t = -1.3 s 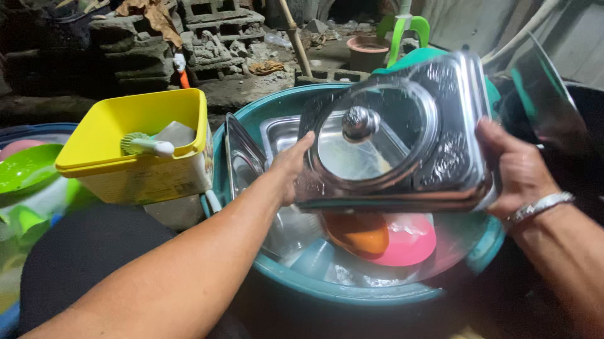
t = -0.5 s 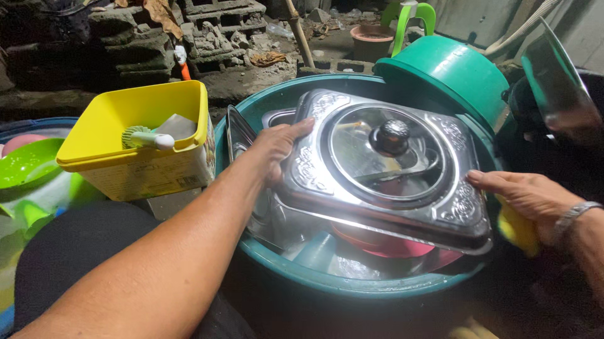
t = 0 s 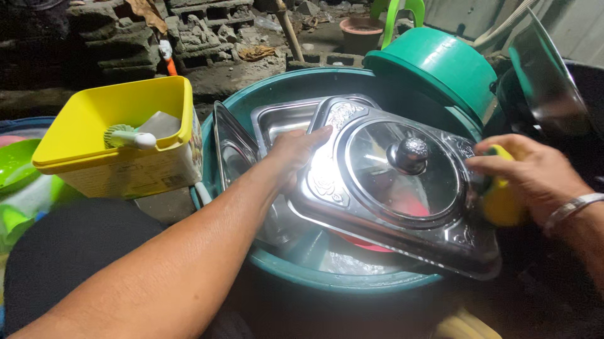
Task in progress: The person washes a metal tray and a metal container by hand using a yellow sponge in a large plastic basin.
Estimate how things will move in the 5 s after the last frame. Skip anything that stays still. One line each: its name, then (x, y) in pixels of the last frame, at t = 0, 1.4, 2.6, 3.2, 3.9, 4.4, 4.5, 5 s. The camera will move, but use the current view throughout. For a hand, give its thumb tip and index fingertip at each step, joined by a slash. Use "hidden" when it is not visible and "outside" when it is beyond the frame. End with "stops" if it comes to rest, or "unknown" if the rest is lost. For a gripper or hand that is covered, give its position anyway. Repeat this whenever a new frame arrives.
embossed steel lid with round glass window: (396, 181) (402, 181) (412, 189) (410, 190) (414, 190) (409, 188) stops
yellow sponge: (503, 191) (428, 238) (398, 259) (457, 262) (453, 264) (443, 263) (410, 259) (411, 259)
left hand: (329, 128)/(330, 139) (338, 132)/(335, 143) (347, 138)/(335, 150) (346, 137)/(332, 150) (350, 136)/(340, 147) (346, 136)/(338, 145) (346, 139)/(338, 146) (345, 139)/(332, 150)
right hand: (474, 165)/(480, 155) (400, 207)/(407, 200) (392, 223)/(399, 216) (440, 222)/(444, 216) (444, 223)/(444, 221) (428, 224)/(433, 218) (410, 218)/(417, 213) (409, 216)/(415, 215)

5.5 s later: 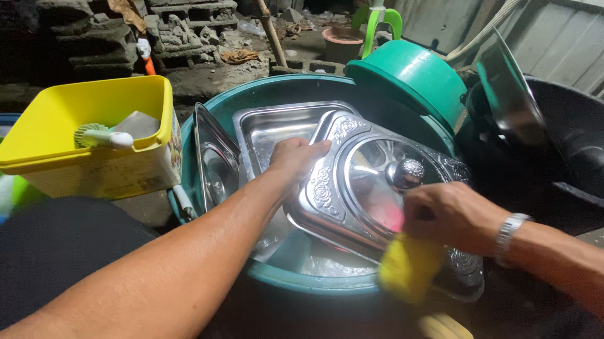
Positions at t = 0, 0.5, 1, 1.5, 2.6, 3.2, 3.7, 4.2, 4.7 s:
yellow sponge: (411, 264) (416, 265) (422, 263) (425, 261) (406, 258) (381, 246) (390, 252) (380, 249) (389, 246)
right hand: (404, 226)/(408, 223) (403, 224)/(407, 221) (410, 224)/(412, 219) (415, 221)/(416, 216) (407, 215)/(404, 212) (390, 210)/(391, 206) (396, 214)/(398, 209) (390, 209)/(392, 206) (392, 209)/(394, 207)

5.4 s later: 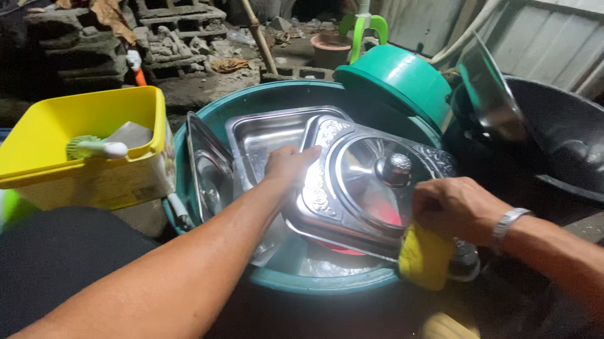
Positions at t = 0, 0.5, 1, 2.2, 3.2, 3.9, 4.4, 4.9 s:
embossed steel lid with round glass window: (382, 190) (381, 187) (381, 188) (366, 181) (346, 172) (381, 201) (391, 206) (390, 205)
yellow sponge: (426, 254) (433, 247) (373, 246) (362, 187) (361, 82) (344, 172) (340, 172) (370, 156)
left hand: (319, 149)/(307, 165) (314, 149)/(303, 166) (313, 149)/(302, 165) (294, 140)/(294, 149) (291, 113)/(300, 133) (296, 137)/(306, 150) (315, 152)/(315, 147) (313, 154)/(317, 143)
right hand: (415, 217)/(414, 212) (424, 211)/(426, 208) (379, 216)/(374, 199) (371, 214)/(351, 173) (355, 98)/(354, 79) (345, 190)/(345, 171) (345, 196)/(341, 178) (377, 170)/(371, 156)

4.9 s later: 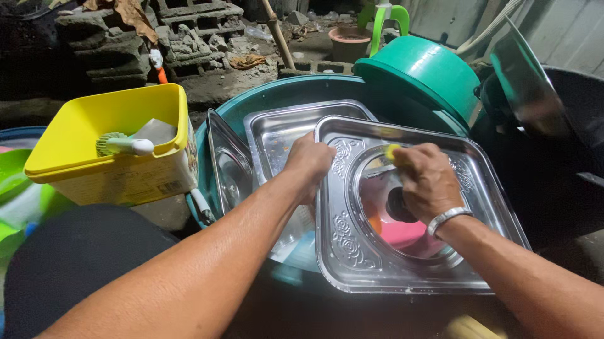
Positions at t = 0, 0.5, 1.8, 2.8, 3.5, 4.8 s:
yellow sponge: (393, 153) (374, 155) (448, 167) (456, 171) (399, 263) (454, 222)
left hand: (333, 151)/(337, 140) (333, 148)/(334, 134) (339, 140)/(338, 130) (333, 142)/(331, 131) (336, 139)/(340, 127) (331, 143)/(333, 123)
right hand: (400, 168)/(394, 153) (385, 158)/(377, 155) (454, 169)/(440, 163) (469, 177)/(446, 171) (408, 267)/(395, 259) (450, 222)/(452, 215)

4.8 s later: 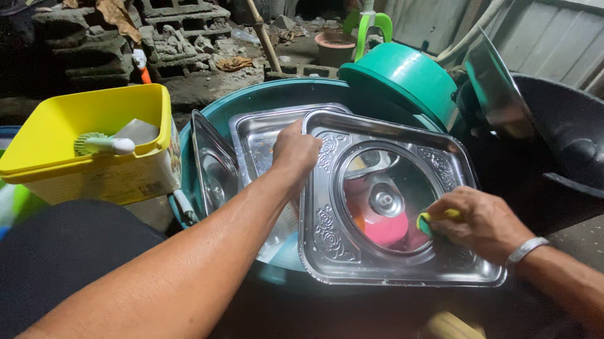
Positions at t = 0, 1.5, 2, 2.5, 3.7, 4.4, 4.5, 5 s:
embossed steel lid with round glass window: (390, 199) (391, 198) (395, 199) (400, 196) (406, 208) (403, 205) (403, 203) (399, 204)
yellow sponge: (434, 220) (423, 234) (380, 178) (375, 176) (405, 177) (420, 166) (418, 166) (375, 179)
left hand: (318, 144)/(319, 124) (315, 143)/(318, 125) (316, 141)/(314, 119) (325, 141)/(322, 125) (329, 142)/(324, 128) (328, 141)/(329, 127) stops
right hand: (430, 221)/(432, 213) (421, 256)/(419, 248) (379, 160)/(374, 159) (372, 160)/(372, 154) (398, 163)/(400, 151) (409, 149)/(399, 144) (406, 149)/(398, 140) (361, 163)/(355, 160)

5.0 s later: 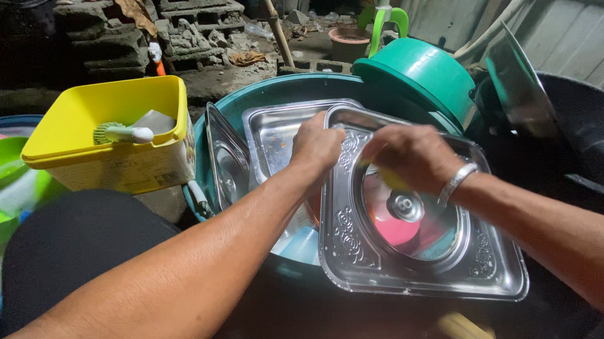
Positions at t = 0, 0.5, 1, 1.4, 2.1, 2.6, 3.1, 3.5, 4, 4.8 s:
embossed steel lid with round glass window: (413, 203) (418, 203) (414, 204) (412, 201) (418, 218) (418, 211) (415, 211) (412, 212) (411, 213) (405, 202)
yellow sponge: (391, 177) (426, 173) (391, 176) (469, 210) (457, 194) (448, 183) (395, 183) (478, 220) (511, 258) (423, 231)
right hand: (376, 159)/(370, 157) (414, 151)/(404, 143) (376, 150)/(374, 153) (459, 189)/(455, 182) (370, 208)/(365, 209) (436, 162)/(428, 155) (383, 158)/(375, 161) (463, 193)/(454, 189) (471, 228)/(473, 232) (393, 252)/(396, 259)

